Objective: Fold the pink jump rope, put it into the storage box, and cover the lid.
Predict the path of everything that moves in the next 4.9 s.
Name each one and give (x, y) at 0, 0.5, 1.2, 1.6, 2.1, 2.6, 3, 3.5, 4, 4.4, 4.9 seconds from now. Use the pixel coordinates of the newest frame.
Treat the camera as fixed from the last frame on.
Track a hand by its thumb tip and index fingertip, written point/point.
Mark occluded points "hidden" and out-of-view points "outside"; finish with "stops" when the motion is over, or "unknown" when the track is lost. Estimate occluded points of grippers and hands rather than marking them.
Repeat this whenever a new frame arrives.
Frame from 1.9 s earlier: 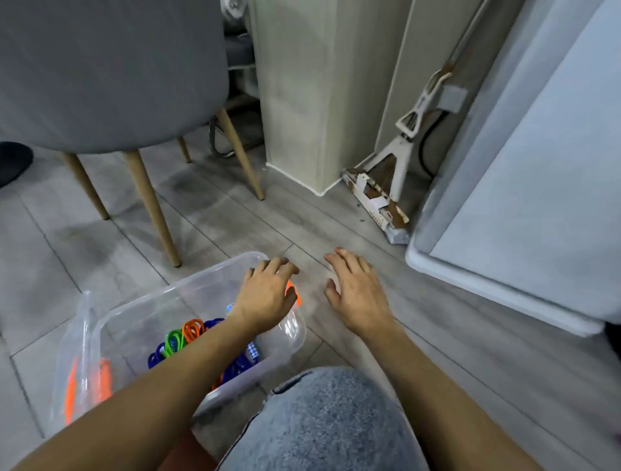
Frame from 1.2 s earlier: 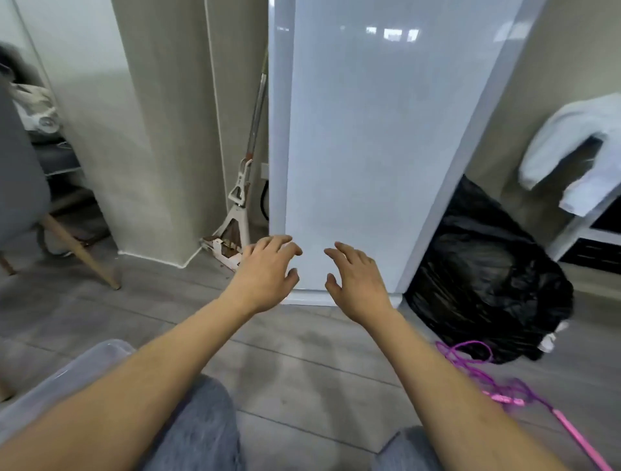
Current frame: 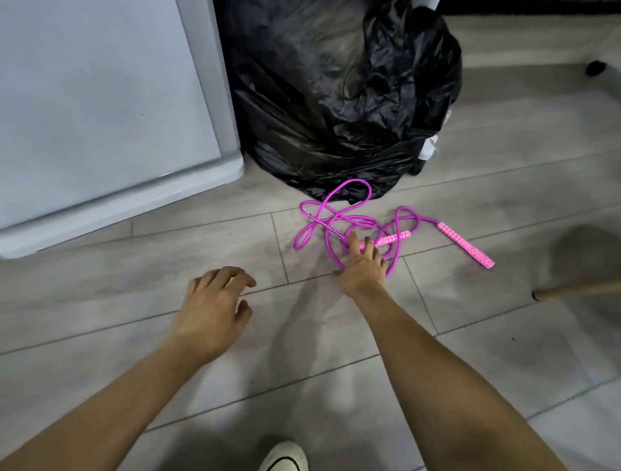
pink jump rope: (361, 223) (305, 257) (203, 308) (199, 314) (179, 327) (69, 393) outside outside hidden hidden hidden
left hand: (241, 305)/(250, 286) (206, 326)/(211, 306) (157, 377)/(162, 347) (160, 394)/(167, 370) (156, 415)/(164, 395) (57, 316)/(77, 317) unknown
right hand: (335, 272)/(355, 234) (250, 317)/(257, 291) (238, 361)/(240, 344) (202, 359)/(215, 347) (184, 306)/(182, 300) outside unknown

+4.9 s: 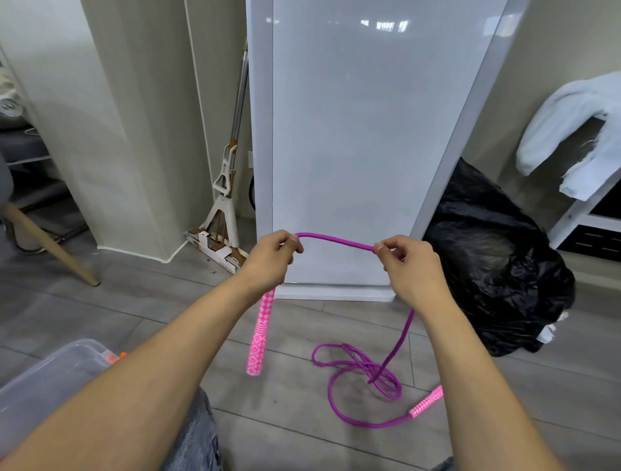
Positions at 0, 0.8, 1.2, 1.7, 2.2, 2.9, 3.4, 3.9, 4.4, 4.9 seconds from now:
pink jump rope: (374, 364) (327, 317) (322, 309) (313, 306) (317, 292) (315, 292) (296, 267) (299, 267) (307, 274) (254, 263)
left hand: (287, 236)/(296, 250) (316, 245)/(334, 250) (305, 238)/(316, 246) (219, 234)/(233, 232) (307, 243)/(311, 251) (326, 271)/(322, 288) (259, 237)/(265, 252) (296, 247)/(304, 253) (303, 251)/(312, 257) (235, 234)/(244, 236)
right hand: (379, 244)/(373, 252) (325, 256)/(326, 262) (319, 259)/(310, 262) (336, 290)/(335, 304) (335, 257)/(329, 269) (337, 259)/(344, 268) (377, 263)/(373, 275) (349, 251)/(347, 251) (319, 272)/(305, 265) (328, 286)/(324, 295)

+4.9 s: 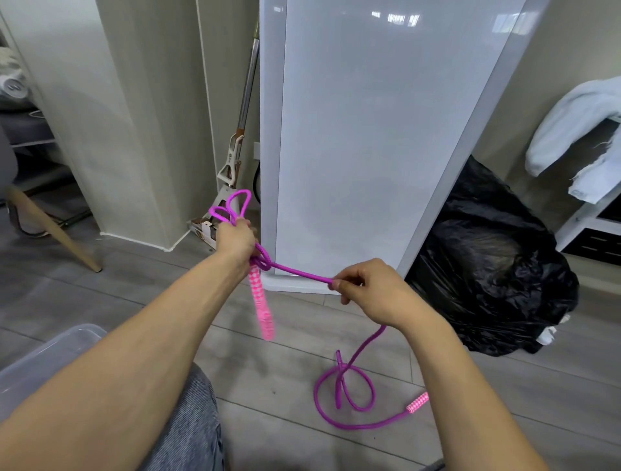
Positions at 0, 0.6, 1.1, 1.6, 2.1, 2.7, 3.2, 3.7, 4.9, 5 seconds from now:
pink jump rope: (260, 254) (319, 267) (311, 257) (264, 249) (320, 261) (305, 244) (239, 234) (322, 261) (292, 248) (304, 249)
left hand: (241, 224)/(251, 227) (324, 244)/(329, 252) (311, 249)/(309, 255) (264, 234)/(268, 236) (324, 250)/(330, 253) (301, 231)/(308, 233) (236, 222)/(239, 219) (330, 251)/(334, 253) (295, 233)/(299, 239) (306, 238)/(310, 240)
right hand: (335, 280)/(330, 289) (343, 252)/(339, 258) (348, 258)/(344, 260) (374, 263)/(373, 264) (358, 250)/(350, 245) (327, 261)/(326, 259) (348, 285)/(342, 297) (344, 259)/(341, 268) (378, 245)/(356, 242) (371, 241)/(360, 231)

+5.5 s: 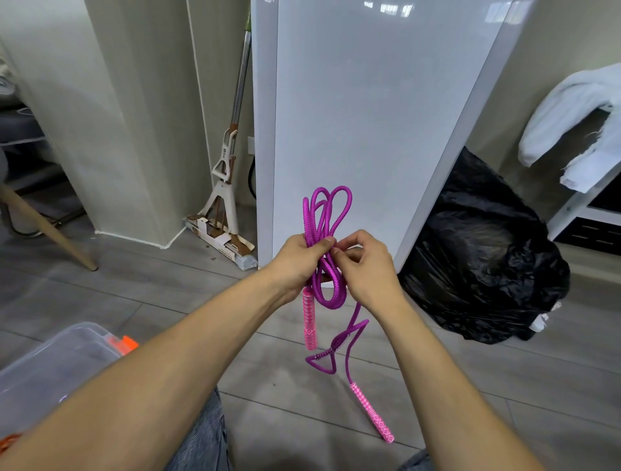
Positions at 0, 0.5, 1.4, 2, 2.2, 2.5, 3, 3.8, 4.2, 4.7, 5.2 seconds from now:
pink jump rope: (323, 251) (246, 215) (273, 215) (253, 213) (270, 216) (317, 248) (315, 257) (264, 231) (314, 242) (299, 237) (239, 222)
left hand: (329, 237)/(335, 245) (237, 209)/(238, 210) (272, 208)/(273, 204) (259, 204)/(257, 206) (279, 209)/(280, 210) (326, 239)/(327, 235) (329, 262)/(326, 270) (277, 227)/(279, 227) (324, 239)/(329, 240) (305, 228)/(308, 230) (247, 214)/(247, 216)
right hand: (333, 249)/(336, 250) (340, 298)/(351, 314) (339, 258)/(336, 250) (340, 273)/(338, 286) (357, 258)/(354, 271) (341, 250)/(339, 259) (339, 255)/(349, 266) (377, 234)/(378, 233) (332, 240)/(332, 236) (326, 251)/(323, 248) (342, 274)/(341, 289)

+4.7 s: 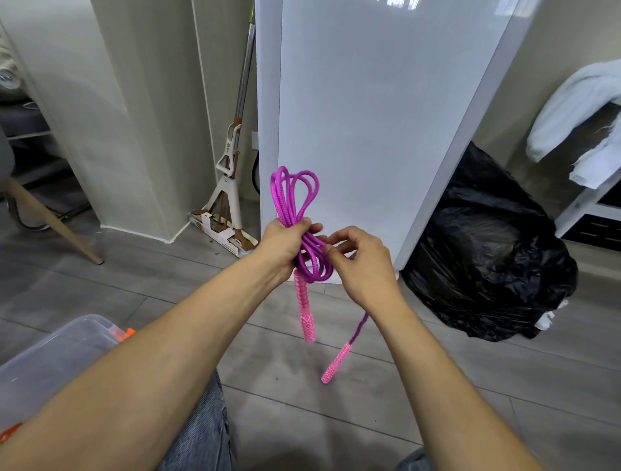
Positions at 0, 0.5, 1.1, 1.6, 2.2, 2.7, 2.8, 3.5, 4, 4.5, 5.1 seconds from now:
pink jump rope: (302, 231) (242, 215) (326, 240) (320, 255) (354, 301) (320, 230) (317, 231) (345, 232) (306, 214) (330, 210) (324, 213)
left hand: (308, 222)/(311, 224) (250, 207)/(250, 210) (333, 244)/(338, 241) (328, 258)/(323, 257) (348, 307)/(346, 304) (319, 222)/(313, 231) (310, 224)/(306, 228) (342, 233)/(350, 240) (306, 218)/(315, 220) (332, 222)/(336, 223) (328, 219)/(335, 225)
right hand: (329, 245)/(326, 242) (345, 268)/(344, 283) (344, 243)/(343, 251) (341, 253)/(341, 264) (379, 240)/(374, 239) (354, 259)/(340, 259) (352, 266)/(335, 262) (363, 243)/(355, 255) (379, 235)/(365, 246) (367, 210)/(368, 219) (381, 218)/(380, 228)

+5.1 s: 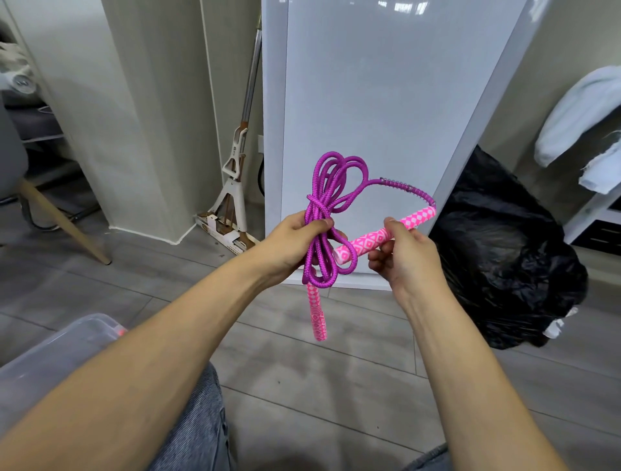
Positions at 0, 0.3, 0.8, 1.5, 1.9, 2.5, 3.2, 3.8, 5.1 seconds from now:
pink jump rope: (326, 216) (324, 217) (320, 218) (312, 214) (309, 212) (338, 219) (310, 214) (261, 206) (229, 224)
left hand: (330, 222)/(337, 228) (326, 226)/(334, 230) (324, 227)/(334, 230) (316, 217)/(326, 221) (316, 211)/(330, 217) (341, 234)/(348, 241) (315, 217)/(325, 215) (267, 199)/(270, 196) (235, 208)/(235, 212)
right hand: (383, 221)/(382, 232) (388, 221)/(384, 229) (402, 202)/(395, 216) (366, 208)/(363, 215) (352, 220)/(347, 238) (377, 239)/(378, 249) (317, 241)/(318, 251) (326, 330)/(327, 319) (344, 314)/(351, 305)

